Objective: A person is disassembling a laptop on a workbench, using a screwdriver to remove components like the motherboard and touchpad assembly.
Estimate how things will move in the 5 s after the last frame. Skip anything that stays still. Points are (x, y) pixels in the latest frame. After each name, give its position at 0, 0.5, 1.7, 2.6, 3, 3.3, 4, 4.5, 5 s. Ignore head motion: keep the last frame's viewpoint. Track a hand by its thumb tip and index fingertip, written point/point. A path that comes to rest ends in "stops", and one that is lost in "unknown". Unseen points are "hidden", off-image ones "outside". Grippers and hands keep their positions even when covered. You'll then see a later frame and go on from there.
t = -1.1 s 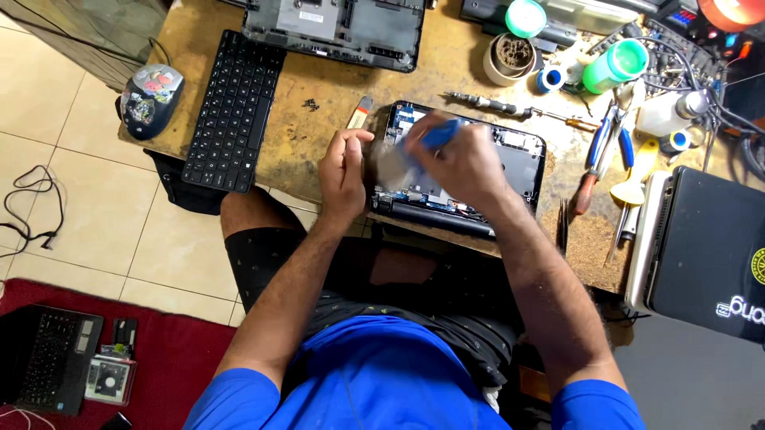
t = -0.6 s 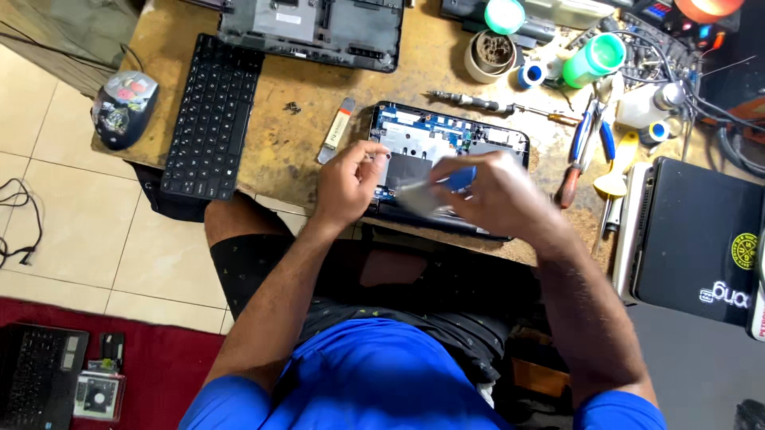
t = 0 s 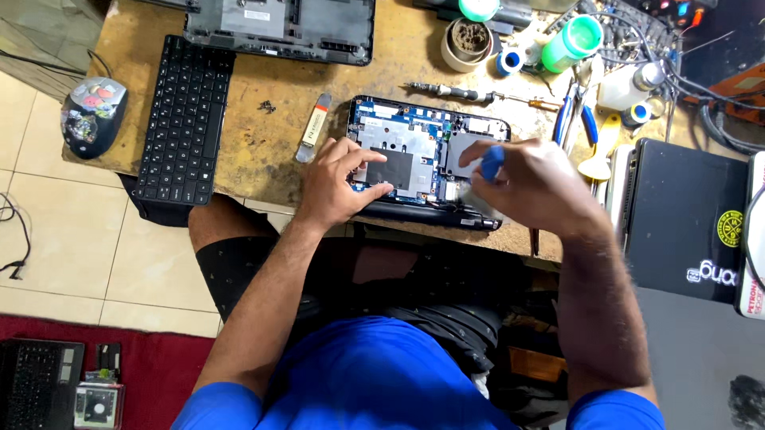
blue-handled paintbrush: (484, 182) (525, 195) (420, 83) (527, 105) (615, 122) (595, 137) (585, 156) stops
black and silver screwdriver: (452, 92) (452, 92) (452, 92) (452, 92) (452, 92) (452, 92) (452, 92) (457, 78) (438, 80)
left hand: (390, 187)/(381, 162) (388, 185)/(381, 161) (380, 174)/(375, 166) (380, 169)/(378, 163) (382, 169)/(378, 161) (382, 167)/(379, 164) (381, 165)/(378, 163) (378, 167)/(375, 162) (371, 167)/(370, 165)
right hand: (475, 178)/(465, 168) (516, 186)/(512, 176) (416, 78)/(415, 75) (521, 106)/(518, 98) (609, 105)/(614, 98) (580, 133)/(598, 107) (475, 176)/(476, 153) (465, 96)/(465, 82) (453, 96)/(450, 78)

